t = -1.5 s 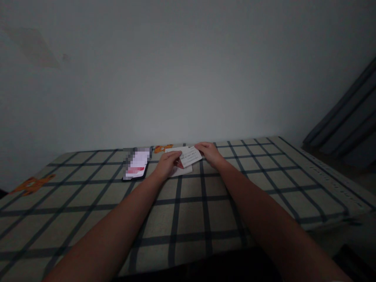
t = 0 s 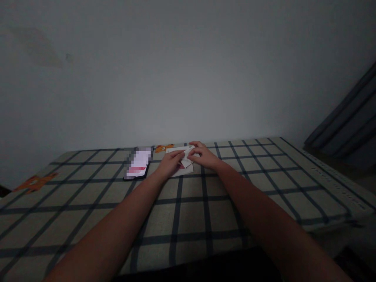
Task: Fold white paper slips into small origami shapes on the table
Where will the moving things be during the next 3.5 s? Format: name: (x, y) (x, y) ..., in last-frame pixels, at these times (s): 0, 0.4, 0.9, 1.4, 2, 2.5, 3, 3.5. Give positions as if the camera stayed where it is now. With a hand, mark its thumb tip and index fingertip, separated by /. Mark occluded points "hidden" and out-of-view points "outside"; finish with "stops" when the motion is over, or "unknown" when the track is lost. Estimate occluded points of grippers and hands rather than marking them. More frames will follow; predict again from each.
folded white printed paper slip: (187, 157) (188, 155) (190, 158) (188, 159) (187, 150) (178, 147) (185, 144) (185, 146)
left hand: (185, 154)/(188, 153) (188, 157)/(188, 156) (185, 154)/(186, 152) (183, 153)/(185, 153) (190, 159)/(189, 151) (179, 153)/(181, 149) (173, 145)/(180, 144) (185, 154)/(184, 146)
right hand: (190, 158)/(190, 158) (194, 149)/(193, 150) (195, 146)/(196, 147) (192, 151)/(190, 147) (196, 147)/(198, 144) (196, 151)/(191, 142) (191, 156)/(187, 154) (191, 152)/(189, 154)

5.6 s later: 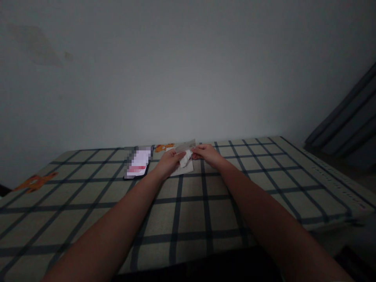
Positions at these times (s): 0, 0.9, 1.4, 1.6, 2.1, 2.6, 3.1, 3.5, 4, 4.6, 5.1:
left hand: (185, 154)/(188, 153) (186, 155)/(187, 152) (185, 154)/(187, 153) (185, 154)/(186, 154) (184, 152)/(184, 150) (183, 151)/(183, 147) (184, 154)/(186, 152) (183, 152)/(184, 151) (179, 150)/(169, 139) (178, 148)/(176, 147) (183, 153)/(182, 147)
right hand: (192, 150)/(192, 154) (192, 149)/(192, 155) (191, 152)/(193, 157) (191, 154)/(192, 156) (190, 155)/(192, 158) (190, 154)/(190, 152) (193, 149)/(197, 147) (193, 156)/(193, 154) (195, 155)/(185, 152) (192, 156)/(184, 152) (191, 152)/(191, 152)

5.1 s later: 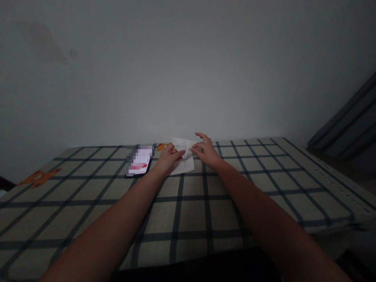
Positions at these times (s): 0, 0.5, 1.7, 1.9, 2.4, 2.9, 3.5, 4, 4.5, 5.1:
folded white printed paper slip: (184, 148) (184, 150) (184, 152) (183, 151) (185, 148) (186, 148) (187, 153) (183, 149) (184, 149) (189, 155)
left hand: (185, 152)/(184, 146) (186, 154)/(187, 148) (188, 155)/(188, 151) (187, 153)/(186, 149) (187, 153)/(186, 148) (188, 153)/(187, 148) (187, 154)/(187, 155) (183, 149)/(185, 149) (185, 151)/(186, 151) (189, 157)/(188, 161)

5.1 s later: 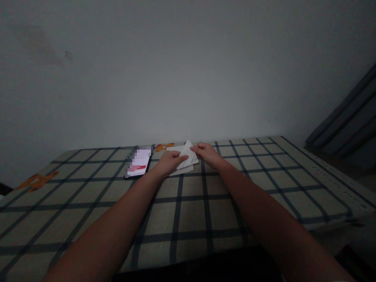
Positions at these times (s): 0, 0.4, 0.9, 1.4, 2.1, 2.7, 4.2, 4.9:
left hand: (188, 157)/(187, 162) (188, 159)/(188, 163) (187, 157)/(187, 161) (186, 155)/(187, 156) stops

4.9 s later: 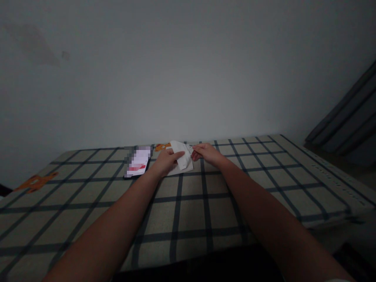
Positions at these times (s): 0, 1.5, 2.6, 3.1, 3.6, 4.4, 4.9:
folded white printed paper slip: (183, 154) (184, 151) (182, 149) (185, 155) (187, 159) (190, 161) (187, 156)

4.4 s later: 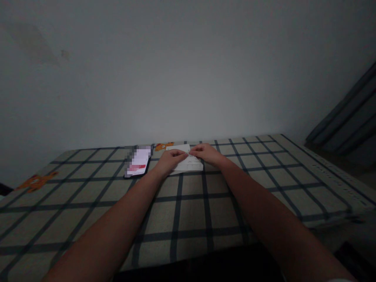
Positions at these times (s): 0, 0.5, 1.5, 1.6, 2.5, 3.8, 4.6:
folded white printed paper slip: (190, 161) (187, 155) (189, 154) (189, 154) (192, 150) (192, 155) (191, 158)
right hand: (191, 153)/(190, 155) (191, 153)/(192, 157) (191, 152)/(191, 152) (190, 152)/(190, 152) (193, 149)/(191, 148) (192, 154)/(189, 154) (191, 159)/(191, 161)

